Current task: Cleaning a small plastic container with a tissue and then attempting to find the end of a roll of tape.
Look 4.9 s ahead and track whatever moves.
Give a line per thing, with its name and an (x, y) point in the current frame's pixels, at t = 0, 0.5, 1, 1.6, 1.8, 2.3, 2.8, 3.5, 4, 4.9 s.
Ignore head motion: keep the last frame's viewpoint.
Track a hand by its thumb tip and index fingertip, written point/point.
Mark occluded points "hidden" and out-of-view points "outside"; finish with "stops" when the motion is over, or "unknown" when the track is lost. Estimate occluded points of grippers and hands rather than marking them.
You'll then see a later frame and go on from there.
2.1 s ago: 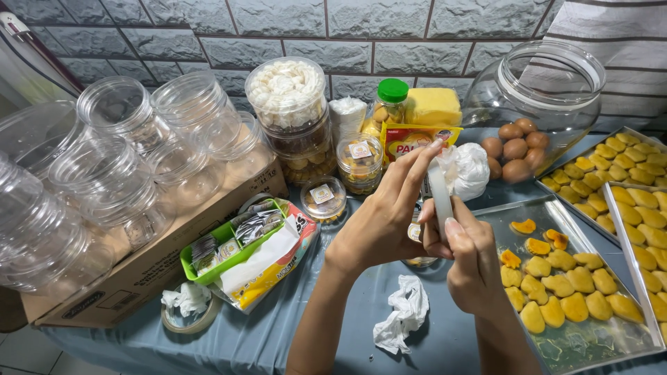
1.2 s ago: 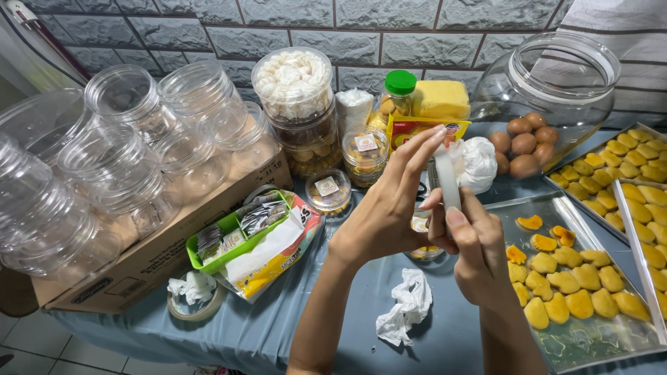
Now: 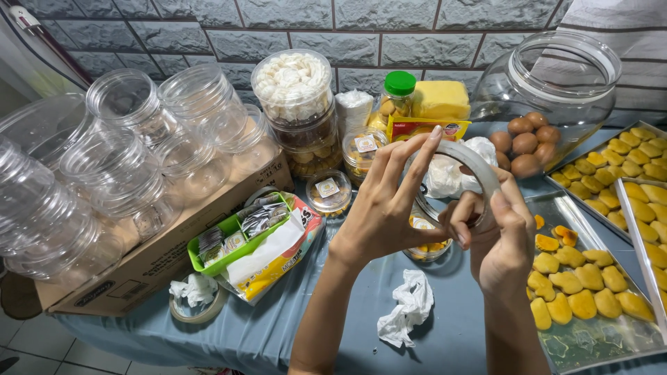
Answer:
roll of clear tape: (455, 185) (453, 185) (455, 192) (459, 194) (464, 197) (451, 191) (446, 188) (452, 183) (453, 183) (455, 189)
left hand: (462, 226)/(435, 139) (464, 220)/(442, 137) (460, 227)/(450, 150) (438, 200)/(456, 166) (452, 198)/(467, 175) (467, 234)/(443, 144) (433, 188)/(448, 160) (436, 189)/(456, 159) (435, 183)/(455, 160) (440, 186)/(460, 167)
right hand: (495, 196)/(463, 178) (500, 193)/(481, 179) (503, 194)/(493, 195) (482, 202)/(480, 211) (484, 198)/(472, 209) (465, 214)/(439, 195) (457, 208)/(436, 207) (464, 210)/(438, 195) (465, 205)/(443, 201) (467, 211)/(450, 214)

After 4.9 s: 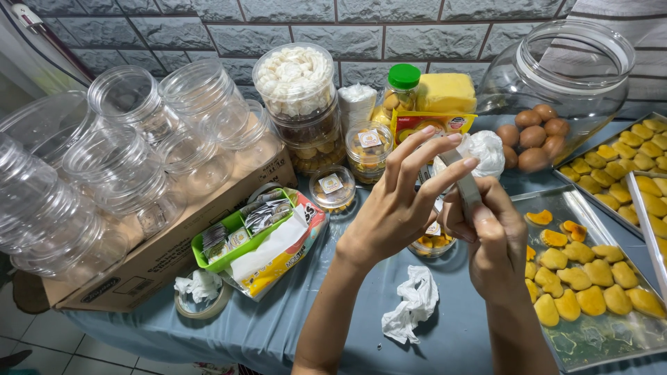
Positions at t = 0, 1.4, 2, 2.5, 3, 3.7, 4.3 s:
roll of clear tape: (462, 185) (450, 187) (442, 178) (457, 182) (464, 184) (441, 205) (432, 188)
left hand: (446, 182)/(467, 163) (461, 215)/(468, 151) (446, 216)/(451, 141) (429, 173)/(472, 158) (472, 232)/(455, 150) (413, 195)/(435, 172) (402, 167)/(406, 146)
right hand: (474, 207)/(456, 211) (498, 172)/(483, 155) (490, 178)/(473, 142) (504, 173)/(482, 194) (504, 172)/(502, 205) (477, 215)/(463, 223) (498, 197)/(458, 191)

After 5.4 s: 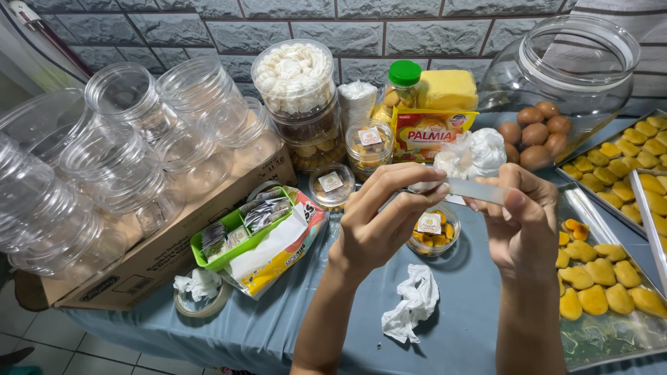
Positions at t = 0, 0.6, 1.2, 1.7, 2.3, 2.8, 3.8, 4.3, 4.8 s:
roll of clear tape: (462, 192) (444, 191) (436, 180) (427, 186) (429, 188) (429, 190) (431, 189) (423, 189) (423, 188)
left hand: (436, 197)/(436, 197) (409, 180)/(410, 183) (416, 162)/(421, 147) (414, 163)/(424, 154) (410, 159)/(417, 145) (406, 157)/(410, 144) (429, 185)/(443, 183) (404, 154)/(406, 144) (403, 153)/(404, 142)
right hand: (505, 190)/(515, 218) (478, 211)/(481, 224) (456, 200)/(431, 189) (446, 208)/(420, 206) (457, 204)/(428, 211) (462, 210)/(431, 214) (455, 207)/(425, 212) (452, 212)/(421, 211) (452, 215)/(421, 201)

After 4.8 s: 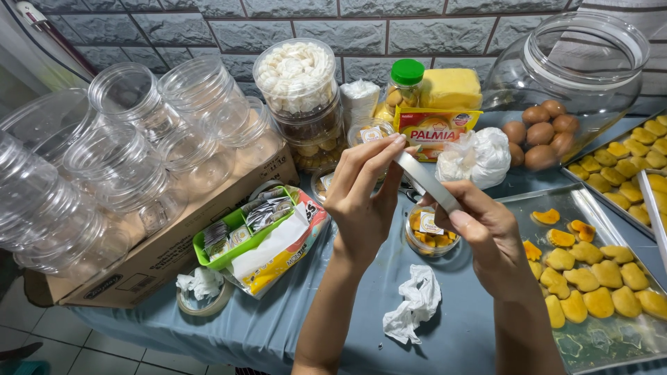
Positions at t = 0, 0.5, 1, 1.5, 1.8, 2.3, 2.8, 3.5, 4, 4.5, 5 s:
roll of clear tape: (425, 187) (423, 188) (428, 194) (432, 192) (427, 190) (434, 191) (427, 188) (428, 182) (432, 183) (434, 187) (442, 189)
left hand: (404, 152)/(406, 141) (404, 154)/(406, 144) (403, 165)/(406, 149) (415, 153)/(413, 142) (409, 156)/(407, 145) (433, 184)/(441, 173) (410, 156)/(415, 150) (409, 158)/(405, 142) (414, 160)/(421, 157) (418, 176)/(430, 174) (431, 190)/(443, 169)
right hand: (454, 215)/(423, 200) (447, 217)/(416, 206) (456, 220)/(421, 213) (470, 216)/(426, 200) (455, 217)/(426, 208) (447, 206)/(422, 206) (450, 211)/(420, 209) (458, 214)/(428, 204) (459, 209)/(431, 208) (455, 205)/(441, 225) (447, 219)/(420, 223)

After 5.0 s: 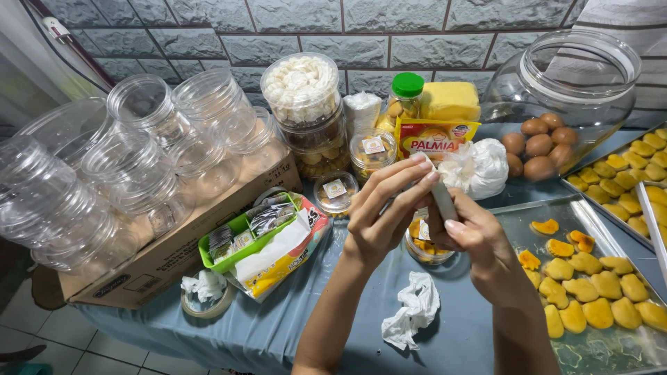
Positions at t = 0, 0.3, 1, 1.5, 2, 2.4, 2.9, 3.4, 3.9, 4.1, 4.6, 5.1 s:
roll of clear tape: (439, 195) (436, 189) (440, 194) (426, 196) (440, 194) (445, 198) (436, 198) (433, 198) (425, 186) (422, 187) (433, 188) (449, 192)
left hand: (427, 194)/(439, 175) (416, 165)/(412, 150) (440, 189)/(445, 192) (419, 168)/(411, 160) (432, 177)/(426, 141) (418, 178)/(427, 169) (415, 170)/(427, 157) (419, 186)/(420, 157) (400, 162)/(404, 147) (398, 162)/(398, 151) (410, 170)/(407, 156) (428, 175)/(429, 169)
right hand: (444, 223)/(419, 227) (460, 213)/(449, 238) (445, 209)/(437, 233) (441, 228)/(414, 230) (482, 195)/(460, 234) (464, 225)/(421, 197) (458, 230)/(442, 254) (457, 215)/(448, 250) (448, 218)/(416, 215) (446, 222)/(416, 218) (461, 217)/(459, 240) (479, 204)/(497, 243)

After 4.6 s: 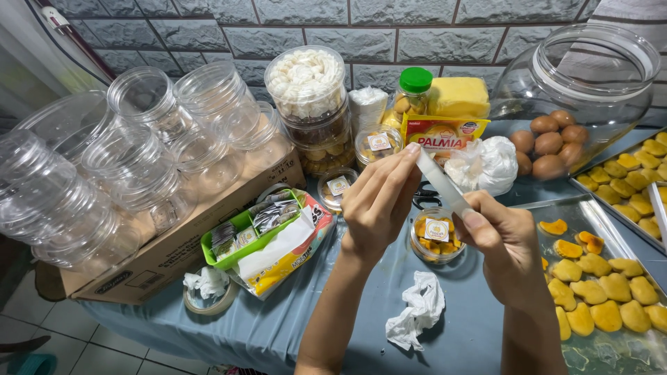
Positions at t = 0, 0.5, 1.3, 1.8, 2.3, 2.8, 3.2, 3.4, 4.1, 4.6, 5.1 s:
roll of clear tape: (441, 185) (458, 190) (461, 197) (453, 196) (444, 190) stops
left hand: (418, 167)/(416, 153) (436, 173)/(438, 167) (430, 177)/(424, 166) (426, 181)/(424, 164) (429, 169)/(436, 162) (440, 181)/(440, 165) (433, 172)/(439, 162) stops
right hand: (469, 215)/(466, 240) (489, 203)/(506, 243) (500, 224)/(501, 248) (481, 217)/(456, 231) (463, 212)/(439, 228) (458, 216)/(435, 223) (456, 218)/(429, 219) (459, 218)/(431, 218) (460, 219)/(432, 224) (460, 216)/(427, 218) (459, 215)/(425, 215)

